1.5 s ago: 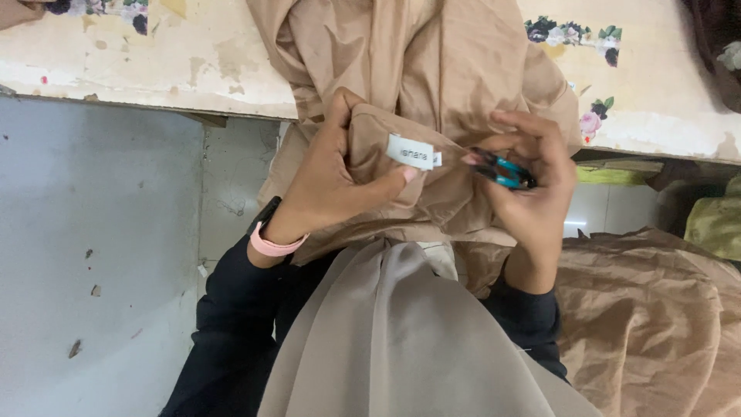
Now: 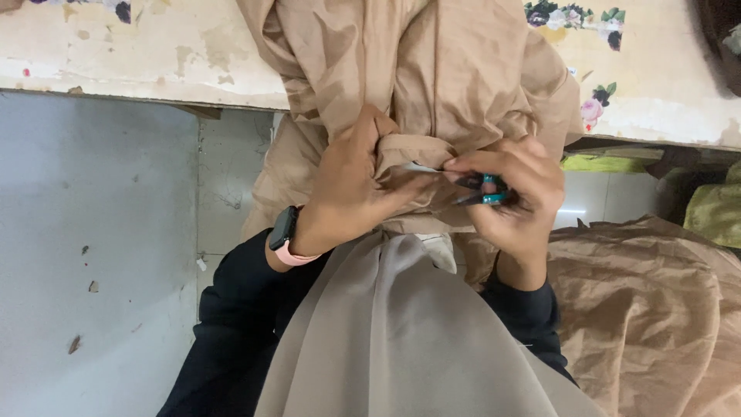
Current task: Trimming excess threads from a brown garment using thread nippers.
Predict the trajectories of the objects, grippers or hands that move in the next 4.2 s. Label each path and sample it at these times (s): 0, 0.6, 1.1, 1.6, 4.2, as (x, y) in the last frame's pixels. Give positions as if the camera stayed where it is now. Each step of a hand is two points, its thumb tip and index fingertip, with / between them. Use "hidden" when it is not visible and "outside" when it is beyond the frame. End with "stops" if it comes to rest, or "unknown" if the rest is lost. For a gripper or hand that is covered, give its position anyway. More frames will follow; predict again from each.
brown garment with white label: (415, 110) (410, 104) (413, 106) (413, 106) (311, 90)
teal and black thread nippers: (486, 189) (499, 187) (480, 181) (516, 172) outside
left hand: (438, 180)/(391, 143) (435, 179)/(385, 129) (438, 180)/(385, 135) (428, 176)/(394, 120) (229, 32)/outside
right hand: (466, 169)/(452, 170) (457, 175)/(488, 154) (455, 172)/(471, 172) (486, 174)/(518, 144) outside

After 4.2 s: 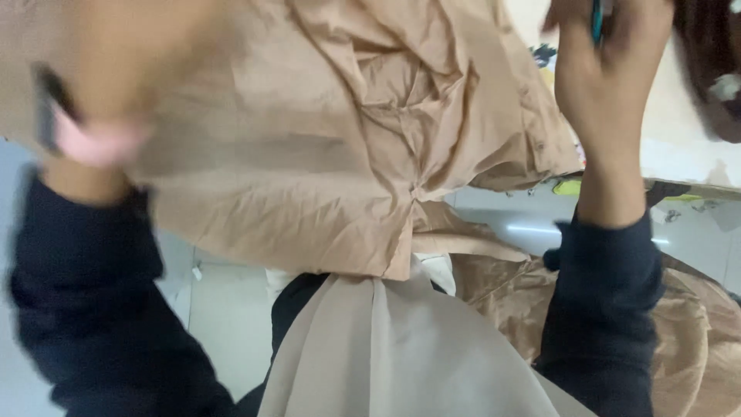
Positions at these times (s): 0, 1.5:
brown garment with white label: (336, 122) (313, 129)
teal and black thread nippers: (597, 21) (462, 151)
left hand: (267, 69)/(276, 30) (400, 86)/(383, 95)
right hand: outside/(569, 35) (435, 145)/(461, 138)

